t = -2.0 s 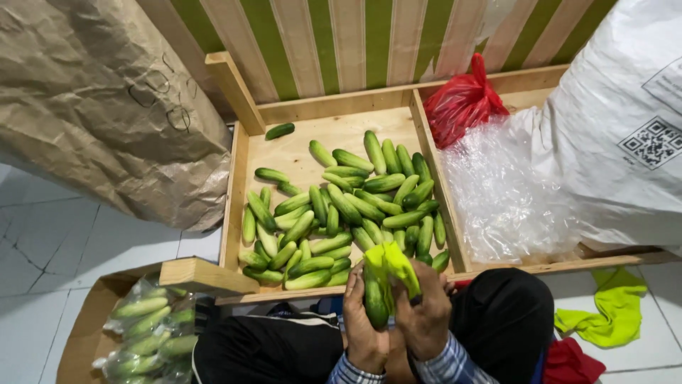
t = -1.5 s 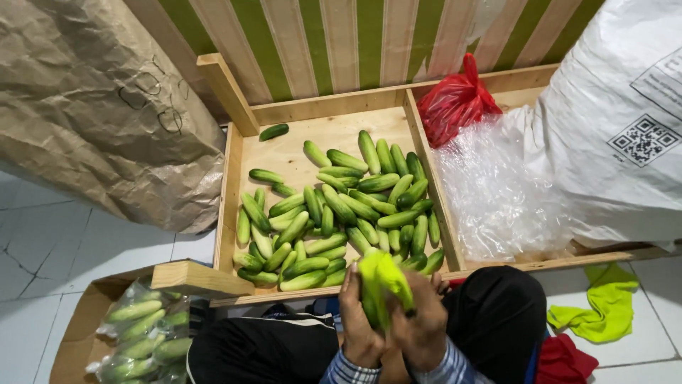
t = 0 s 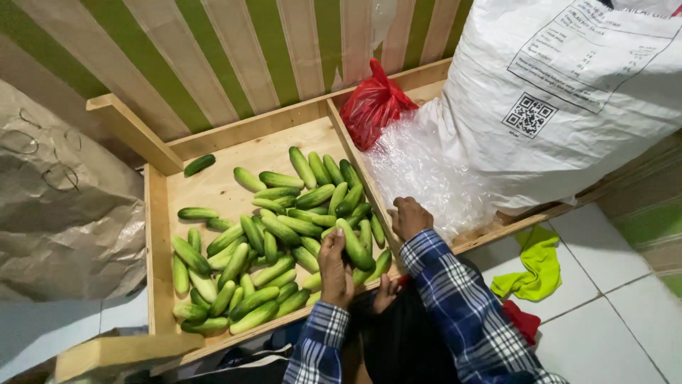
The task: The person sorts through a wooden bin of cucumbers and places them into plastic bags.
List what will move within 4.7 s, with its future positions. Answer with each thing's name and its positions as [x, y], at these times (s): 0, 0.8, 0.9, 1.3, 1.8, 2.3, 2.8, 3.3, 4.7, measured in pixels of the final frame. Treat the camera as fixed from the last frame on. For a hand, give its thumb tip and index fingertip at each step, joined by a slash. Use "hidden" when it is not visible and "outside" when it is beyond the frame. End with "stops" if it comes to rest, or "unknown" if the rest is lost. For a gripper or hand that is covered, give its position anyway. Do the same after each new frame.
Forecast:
green cucumber: [355, 245] [381, 205] [384, 201] [378, 199] [372, 196] [354, 214] [322, 258] [286, 306] [320, 282]
small clear plastic bag: hidden hidden hidden [394, 201] [393, 200] [375, 203] [368, 243] [321, 272] [294, 275]
left hand: [340, 229]/[344, 230] [388, 186]/[382, 192] [391, 183]/[384, 189] [385, 187]/[381, 188] [380, 186]/[373, 184] [366, 197]/[359, 197] [333, 238]/[328, 236] [283, 273]/[297, 265] [302, 309]/[299, 306]
right hand: [389, 212]/[394, 205] [402, 191]/[401, 191] [401, 192]/[397, 193] [394, 196]/[400, 183] [389, 195]/[397, 181] [380, 205]/[382, 196] [377, 210]/[373, 208] [336, 247]/[324, 243] [300, 303]/[308, 287]

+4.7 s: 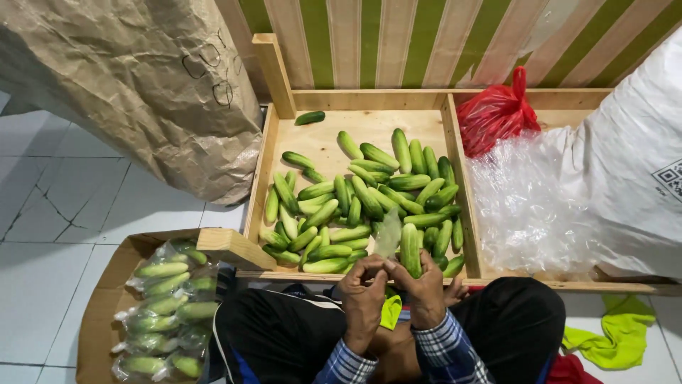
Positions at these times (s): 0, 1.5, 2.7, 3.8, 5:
green cucumber: [410, 252] [401, 272] [390, 270] [395, 264] [380, 257]
small clear plastic bag: [388, 237] [388, 267] [389, 268] [395, 263] [385, 256]
left hand: [384, 268]/[384, 264] [374, 256]/[375, 249] [364, 260]/[372, 240] [378, 266]/[379, 249] [369, 248]/[367, 236]
right hand: [388, 262]/[396, 252] [405, 293]/[403, 260] [409, 264]/[406, 247] [420, 251]/[402, 252] [412, 249]/[410, 241]

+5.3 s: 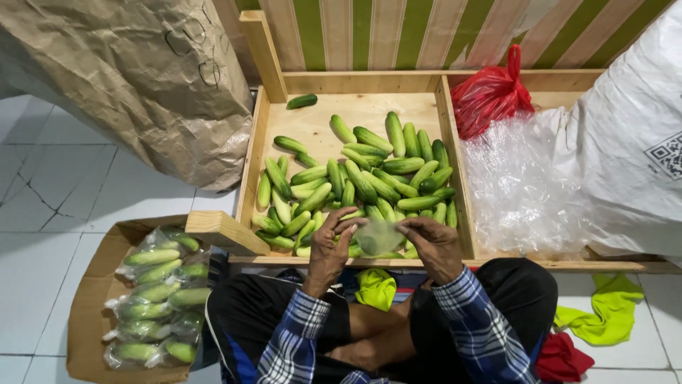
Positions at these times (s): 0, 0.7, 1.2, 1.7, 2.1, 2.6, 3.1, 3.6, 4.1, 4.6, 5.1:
green cucumber: [373, 240] [387, 242] [383, 241] [379, 245] [377, 249] [382, 248] [382, 248] [379, 252] [388, 249] [386, 252] [384, 254]
small clear plastic bag: [377, 237] [387, 240] [385, 239] [381, 242] [380, 243] [383, 244] [382, 244] [380, 247] [388, 244] [387, 249] [385, 251]
left hand: [355, 225]/[359, 208] [387, 233]/[376, 211] [380, 230]/[379, 228] [373, 230]/[374, 231] [372, 228]/[376, 228] [387, 227]/[384, 226] [377, 223]/[376, 224] [386, 229]/[382, 226] [389, 232]/[388, 229] [391, 234]/[397, 229] [390, 235]/[389, 229]
right hand: [400, 226]/[400, 222] [406, 229]/[407, 226] [408, 232]/[407, 225] [404, 232]/[401, 226] [400, 229]/[399, 224] [399, 226]/[398, 219] [386, 228]/[388, 223] [387, 231]/[387, 218] [399, 227]/[400, 222] [393, 234]/[399, 224] [393, 241]/[397, 231]

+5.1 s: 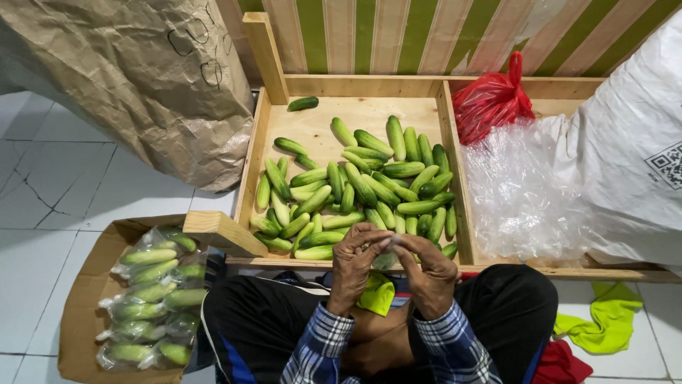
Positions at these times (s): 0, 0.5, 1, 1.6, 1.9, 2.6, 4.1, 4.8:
green cucumber: [384, 259] [389, 263] [386, 265] [371, 290] [376, 296] [392, 316] [397, 321] [393, 304]
small clear plastic bag: [385, 256] [390, 260] [387, 262] [375, 288] [380, 293] [392, 309] [398, 320] [394, 302]
left hand: [389, 240]/[389, 234] [393, 243]/[391, 235] [392, 246]/[383, 242] [396, 268]/[399, 245] [397, 271]/[401, 269] [384, 251]/[394, 264] [398, 258]/[402, 263] [400, 249]/[403, 260]
right hand: [393, 246]/[397, 237] [398, 246]/[403, 237] [396, 256]/[399, 244] [394, 273]/[385, 258] [403, 270]/[392, 269] [417, 243]/[412, 220] [407, 253]/[403, 247] [405, 252]/[405, 242]

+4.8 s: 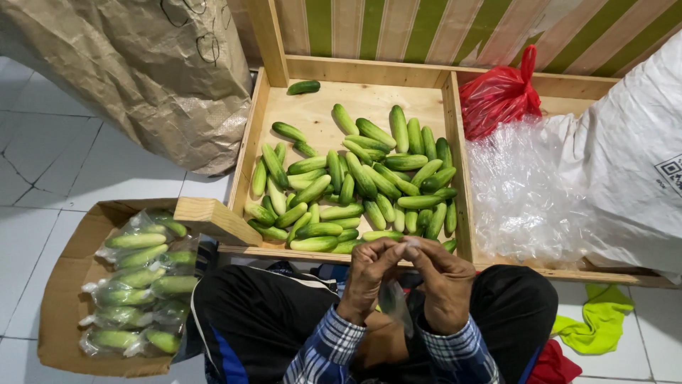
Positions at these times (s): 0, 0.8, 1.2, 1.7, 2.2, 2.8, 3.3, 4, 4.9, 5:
green cucumber: [393, 304] [373, 228] [362, 242] [356, 243] [354, 235] [360, 240] [356, 237] [385, 234] [365, 255] [365, 254]
small clear plastic bag: [394, 302] [373, 230] [364, 248] [357, 247] [355, 239] [361, 244] [357, 240] [384, 236] [362, 251] [361, 250]
left hand: [404, 247]/[405, 259] [368, 239]/[388, 247] [364, 259]/[379, 257] [362, 256]/[368, 255] [359, 249]/[368, 238] [361, 258]/[372, 256] [354, 251]/[365, 246] [370, 245]/[370, 241] [354, 245]/[357, 239] [352, 244]/[354, 238]
right hand: [408, 250]/[409, 240] [387, 258]/[379, 252] [382, 287]/[378, 283] [379, 285]/[375, 281] [380, 275]/[378, 268] [379, 284]/[376, 279] [373, 277]/[370, 273] [376, 253]/[374, 250] [366, 240]/[358, 231] [363, 236]/[358, 229]

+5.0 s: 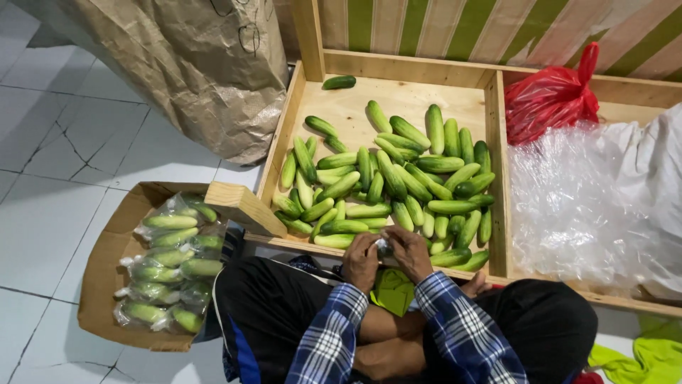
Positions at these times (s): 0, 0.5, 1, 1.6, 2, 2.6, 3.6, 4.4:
right hand: [387, 236]/[383, 228] [383, 238]/[380, 234] [380, 247]/[379, 238] [389, 245]/[388, 241] [394, 244]/[392, 242] [394, 246]/[390, 241] stops

